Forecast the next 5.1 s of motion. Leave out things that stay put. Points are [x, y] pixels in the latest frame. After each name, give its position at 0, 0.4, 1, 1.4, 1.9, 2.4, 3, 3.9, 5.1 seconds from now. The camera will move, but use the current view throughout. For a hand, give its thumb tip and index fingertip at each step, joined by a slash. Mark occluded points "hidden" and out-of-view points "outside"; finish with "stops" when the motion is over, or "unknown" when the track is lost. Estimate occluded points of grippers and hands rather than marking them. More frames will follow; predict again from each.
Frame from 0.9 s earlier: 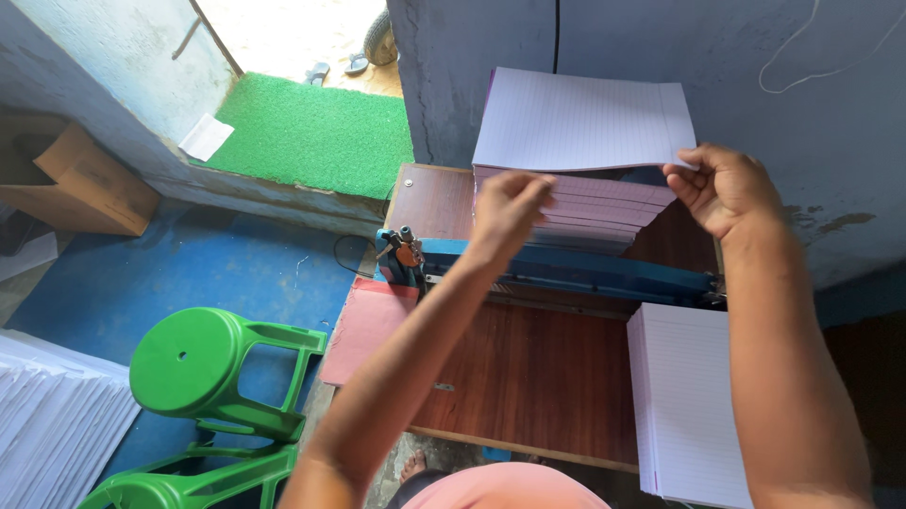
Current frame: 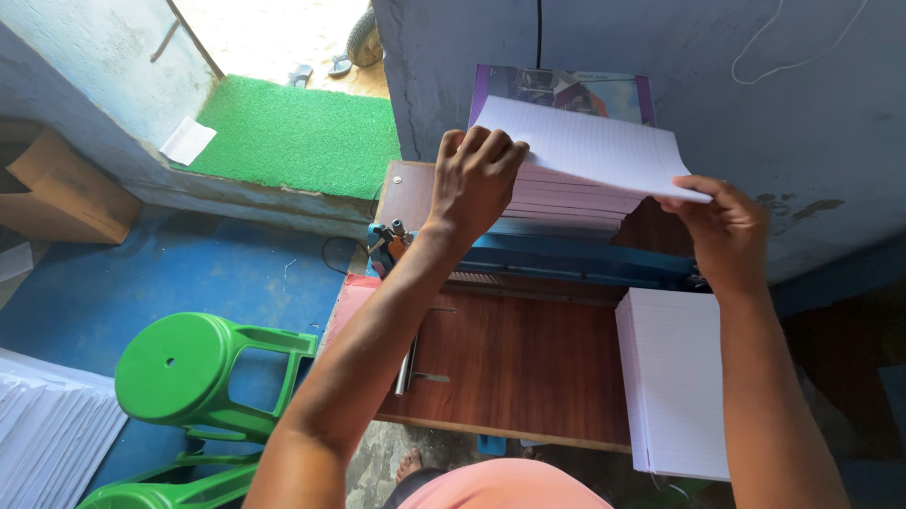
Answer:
bundle of white lined sheets with printed cover: [587, 147] [607, 177] [551, 303] [536, 324] [529, 321] [530, 318] [531, 315] [525, 318] [507, 332]
left hand: [513, 155]/[522, 147] [507, 168]/[508, 167] [479, 296]/[483, 285] [463, 318]/[466, 299] [457, 310]/[458, 298] [456, 308]/[458, 303] [457, 307]/[458, 304] [443, 312]/[450, 302] [429, 352]/[448, 340]
right hand: [673, 199]/[675, 181] [702, 203]/[712, 193] [619, 311]/[620, 299] [601, 328]/[599, 316] [606, 334]/[598, 318] [604, 328]/[595, 317] [614, 327]/[619, 318] [616, 333]/[614, 327] [576, 358]/[576, 352]

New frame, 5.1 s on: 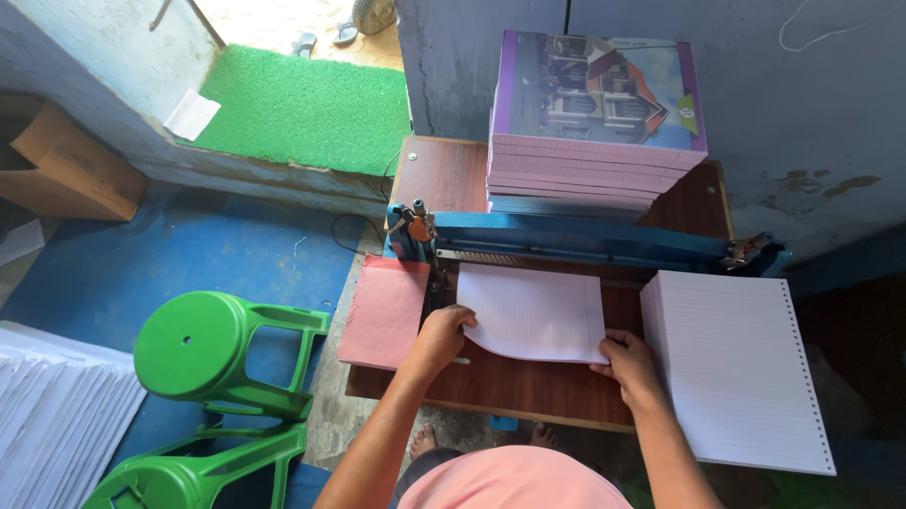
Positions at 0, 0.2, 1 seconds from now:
left hand: [454, 334]/[473, 321] [455, 330]/[471, 319] [510, 349]/[511, 352]

